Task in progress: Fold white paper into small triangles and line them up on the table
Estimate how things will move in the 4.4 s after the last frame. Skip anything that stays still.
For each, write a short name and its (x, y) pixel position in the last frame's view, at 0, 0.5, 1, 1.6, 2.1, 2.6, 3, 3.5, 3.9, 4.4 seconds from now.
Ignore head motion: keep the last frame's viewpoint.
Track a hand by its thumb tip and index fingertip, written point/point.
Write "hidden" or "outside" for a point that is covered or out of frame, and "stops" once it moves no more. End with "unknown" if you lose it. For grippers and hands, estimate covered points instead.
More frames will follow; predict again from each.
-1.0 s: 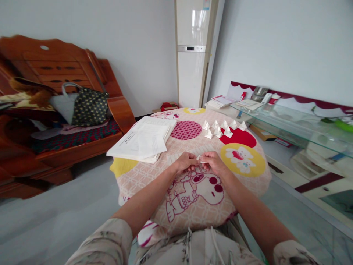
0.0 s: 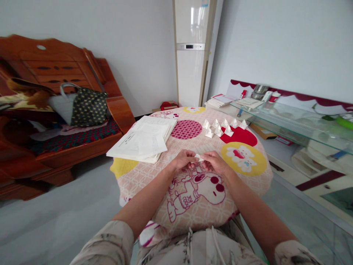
left hand: (201, 160)/(195, 162) (200, 161)/(195, 162) (201, 162)/(198, 162) (203, 162)/(198, 163) (202, 155)/(197, 163) (201, 153)/(196, 160) (197, 150)/(196, 154) (198, 152)/(197, 154) (197, 154)/(198, 150) (198, 156)/(200, 153)
right hand: (200, 156)/(203, 164) (200, 158)/(203, 164) (200, 161)/(203, 165) (202, 160)/(205, 164) (203, 159)/(205, 164) (201, 156)/(204, 162) (200, 157)/(199, 157) (201, 156)/(200, 150) (203, 155)/(201, 155) (203, 155)/(201, 156)

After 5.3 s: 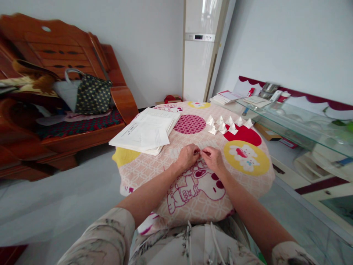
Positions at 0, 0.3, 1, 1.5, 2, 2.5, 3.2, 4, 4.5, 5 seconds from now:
small folded white paper triangle: (200, 154) (201, 154) (199, 155) (197, 155) (195, 154) (196, 154) (194, 156) stops
left hand: (198, 154)/(200, 154) (198, 154)/(200, 154) (193, 152)/(195, 152) (192, 152)/(194, 152) (191, 153)/(194, 150) (192, 154)/(195, 151) (194, 150)/(195, 150) (192, 155)/(195, 151) (189, 155)/(195, 150) (192, 153)/(195, 151)
right hand: (202, 152)/(202, 156) (203, 153)/(202, 156) (208, 154)/(202, 154) (203, 154)/(198, 153) (199, 156)/(197, 155) (198, 154)/(197, 157) (197, 156)/(193, 155) stops

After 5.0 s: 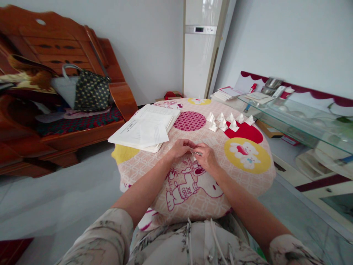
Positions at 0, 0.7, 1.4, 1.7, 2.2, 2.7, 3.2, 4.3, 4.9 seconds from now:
small folded white paper triangle: (193, 154) (195, 152) (196, 154) (198, 155) (198, 155) (201, 154) stops
left hand: (192, 151)/(195, 148) (192, 148)/(195, 146) (190, 150)/(196, 147) (192, 152)/(196, 153) (194, 152)/(196, 152) (198, 154)/(200, 154) (197, 154)/(200, 154) (198, 155)/(202, 155) (200, 149)/(200, 150)
right hand: (194, 153)/(191, 154) (196, 153)/(192, 149) (198, 154)/(196, 155) (198, 154)/(197, 155) (198, 153)/(197, 151) (203, 151)/(203, 152) (208, 154)/(203, 155) (210, 157)/(206, 159) (213, 153)/(206, 148)

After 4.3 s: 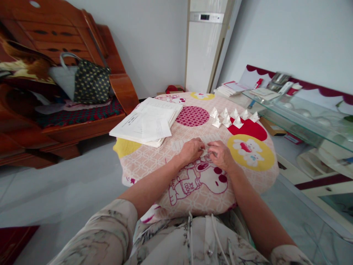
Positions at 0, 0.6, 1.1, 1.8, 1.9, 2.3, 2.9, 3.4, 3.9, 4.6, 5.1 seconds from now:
small folded white paper triangle: (206, 151) (205, 151) (203, 150) (251, 125) (252, 125) (248, 123) stops
left hand: (201, 151)/(204, 151) (203, 145)/(203, 146) (193, 133)/(195, 136) (194, 138)/(195, 139) (194, 139)/(195, 139) (194, 140)/(196, 140) (194, 140)/(196, 140) (189, 139)/(190, 142) (173, 139)/(171, 125) (169, 135)/(168, 128) (167, 132)/(168, 131)
right hand: (212, 154)/(208, 155) (216, 150)/(209, 145) (212, 152)/(208, 151) (256, 131)/(251, 131) (256, 129)/(252, 130) (253, 127)/(249, 128) (252, 125)/(250, 124) (212, 142)/(215, 148) stops

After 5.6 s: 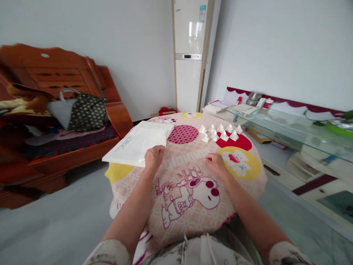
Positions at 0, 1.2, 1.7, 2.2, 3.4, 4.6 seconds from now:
small white paper sheet: (153, 145) hidden (167, 145) (181, 141) (190, 148) (188, 154)
right hand: (206, 160)/(208, 165) (199, 194)/(200, 201) (200, 190)/(202, 198) (190, 165)/(186, 147) (198, 153)/(194, 151) (196, 156)/(198, 161)

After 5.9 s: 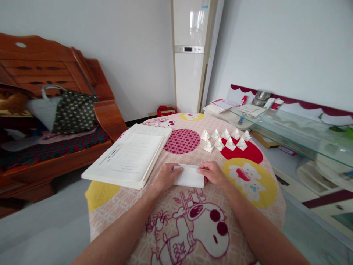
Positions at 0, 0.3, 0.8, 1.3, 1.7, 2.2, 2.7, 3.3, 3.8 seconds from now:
left hand: (184, 169)/(182, 175) (183, 169)/(182, 175) (183, 169)/(182, 174) (182, 168)/(181, 174) (182, 169)/(181, 174) (182, 176)/(179, 182) (176, 174)/(173, 178) (173, 174)/(172, 178) (172, 173)/(172, 178)
right hand: (197, 171)/(199, 175) (197, 171)/(199, 175) (197, 171)/(199, 175) (197, 172)/(199, 175) (199, 170)/(201, 174) (199, 173)/(201, 175) (199, 169)/(198, 166) (199, 171)/(197, 173) (199, 171)/(197, 173)

